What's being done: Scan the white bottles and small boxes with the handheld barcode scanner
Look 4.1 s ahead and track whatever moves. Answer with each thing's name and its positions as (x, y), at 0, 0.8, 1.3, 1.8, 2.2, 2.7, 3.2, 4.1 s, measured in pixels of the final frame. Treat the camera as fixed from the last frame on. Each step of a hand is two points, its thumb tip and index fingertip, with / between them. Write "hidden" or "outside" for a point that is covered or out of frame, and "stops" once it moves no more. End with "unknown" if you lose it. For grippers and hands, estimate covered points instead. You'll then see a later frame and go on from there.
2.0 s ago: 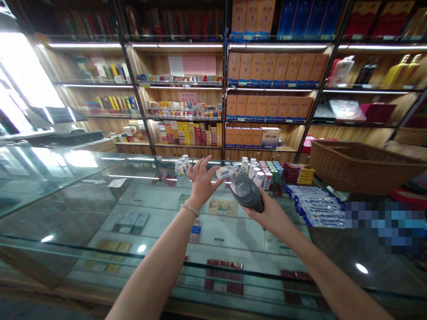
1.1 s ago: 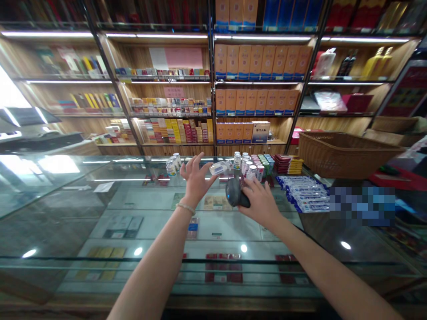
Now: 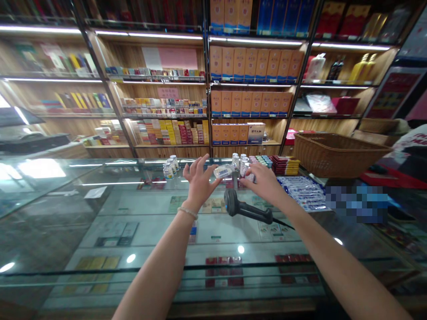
small white bottle: (223, 172) (229, 173) (232, 175) (233, 177) (234, 172) (236, 169) (235, 169) (162, 171)
left hand: (220, 178)/(217, 168) (227, 180)/(223, 169) (229, 181)/(225, 170) (232, 184)/(230, 175) (231, 180)/(230, 177) (231, 177)/(231, 170) (230, 176)/(229, 175) (159, 180)/(158, 178)
right hand: (241, 181)/(244, 178) (241, 174)/(240, 167) (241, 173)/(242, 171) (240, 168)/(245, 174) (237, 175)/(238, 167) (237, 171)/(238, 168) (237, 166)/(239, 170) (165, 173)/(167, 173)

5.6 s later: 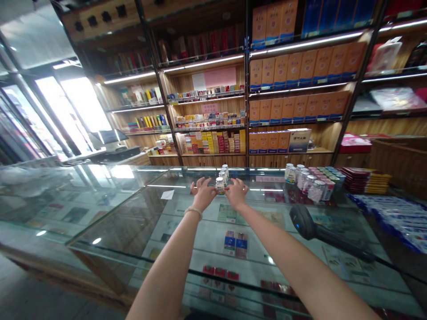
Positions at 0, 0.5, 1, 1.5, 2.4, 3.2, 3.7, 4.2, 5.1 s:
left hand: (216, 192)/(217, 193) (216, 190)/(218, 189) (215, 192)/(214, 186) (214, 191)/(215, 188) (215, 191)/(213, 184) (220, 185)/(215, 170) (242, 177)/(236, 161) (277, 175)/(268, 161) (286, 188)/(282, 173)
right hand: (225, 190)/(224, 191) (226, 188)/(225, 189) (229, 188)/(228, 186) (227, 191)/(225, 188) (225, 191)/(227, 182) (226, 179)/(230, 166) (253, 174)/(255, 160) (299, 182)/(296, 168) (314, 192)/(310, 178)

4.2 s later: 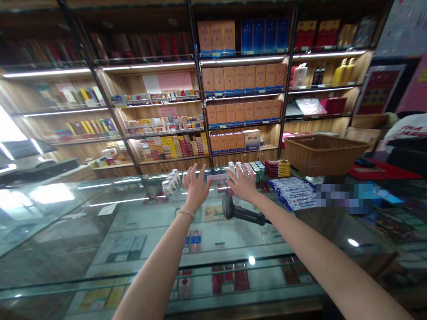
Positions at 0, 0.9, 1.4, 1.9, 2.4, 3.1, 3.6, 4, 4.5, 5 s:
small white bottle: (231, 168) (231, 168) (231, 168) (231, 168) (232, 170) (229, 174) (227, 178) (228, 182) stops
left hand: (211, 178)/(204, 166) (221, 187)/(218, 175) (218, 188)/(216, 177) (219, 189)/(216, 178) (219, 189)/(216, 178) (220, 189)/(216, 178) (219, 187)/(216, 178) (220, 187)/(216, 177) (221, 187)/(219, 179) (227, 190)/(223, 179)
right hand: (227, 181)/(227, 170) (241, 187)/(240, 176) (230, 170)/(231, 160) (229, 172)/(230, 164) (231, 169)/(230, 166) (227, 171)/(229, 169) (225, 170)/(232, 171) (227, 171)/(235, 176) (232, 171)/(237, 177) (233, 168)/(236, 177)

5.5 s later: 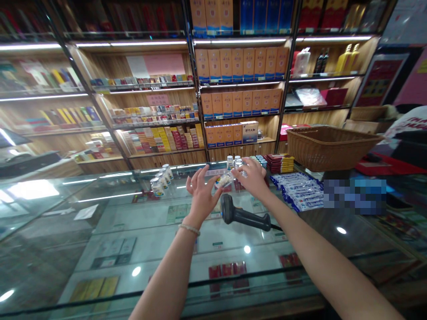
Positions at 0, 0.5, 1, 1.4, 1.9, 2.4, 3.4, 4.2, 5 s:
handheld barcode scanner: (243, 216) (243, 216) (243, 216) (243, 216) (243, 216) (234, 213) (238, 198) stops
left hand: (221, 187)/(219, 178) (222, 189)/(221, 182) (221, 191)/(218, 177) (220, 189)/(217, 179) (217, 187)/(214, 179) (216, 188)/(214, 179) (216, 188)/(214, 178) (217, 188)/(214, 178) (214, 186)/(210, 177)
right hand: (233, 168)/(236, 174) (234, 183)/(226, 177) (235, 184)/(230, 174) (234, 184)/(229, 174) (229, 219)/(236, 187) (234, 222)/(240, 209) (237, 212)/(238, 198) (239, 209)/(244, 196) (243, 208)/(244, 198)

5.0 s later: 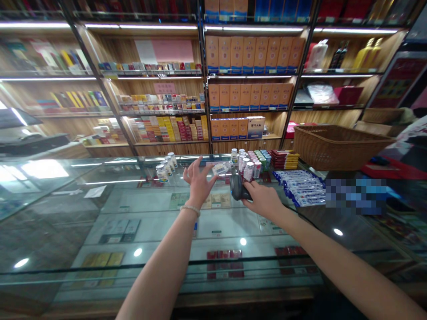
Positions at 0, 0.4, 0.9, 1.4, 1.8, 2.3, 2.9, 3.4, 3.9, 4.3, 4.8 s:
handheld barcode scanner: (241, 189) (240, 192) (240, 194) (246, 200) stops
small white bottle: (221, 169) (220, 169) (221, 170) (221, 170) (225, 170) (235, 169) (233, 165) (231, 167) (230, 167) (224, 165) (170, 171)
left hand: (216, 176)/(213, 167) (217, 176)/(214, 167) (217, 176)/(214, 167) (218, 176)/(215, 167) (221, 177)/(219, 167) (231, 179)/(222, 161) (230, 176)/(224, 168) (230, 177)/(223, 168) (225, 174)/(226, 171) (220, 169)/(221, 167) (176, 174)/(177, 173)
right hand: (244, 198)/(245, 189) (244, 202)/(245, 192) (242, 202)/(244, 192) (237, 176)/(242, 156) (236, 165)/(238, 166) (242, 161)/(242, 162) (241, 160)/(241, 158) (232, 166)/(233, 164) (233, 167)/(234, 167) (229, 162)/(230, 163) (186, 168)/(186, 169)

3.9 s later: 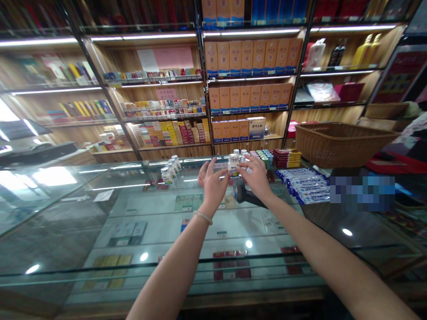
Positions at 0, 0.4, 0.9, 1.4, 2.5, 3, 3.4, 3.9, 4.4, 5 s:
small white bottle: (233, 165) (228, 163) (182, 169) (155, 176) (159, 186) (160, 184) stops
left hand: (228, 173)/(229, 171) (223, 169)/(224, 167) (180, 176)/(182, 174) (155, 182)/(158, 180) (160, 192)/(162, 193) (160, 190)/(163, 190) (162, 192)/(159, 185) (163, 190)/(147, 174) (165, 173)/(151, 157) (201, 162)/(191, 147)
right hand: (236, 166)/(237, 167) (232, 162)/(232, 163) (190, 169)/(190, 170) (165, 177)/(166, 176) (169, 186)/(170, 188) (170, 185)/(170, 186) (172, 186)/(175, 181) (169, 185)/(178, 171) (181, 176)/(186, 163) (215, 164)/(216, 150)

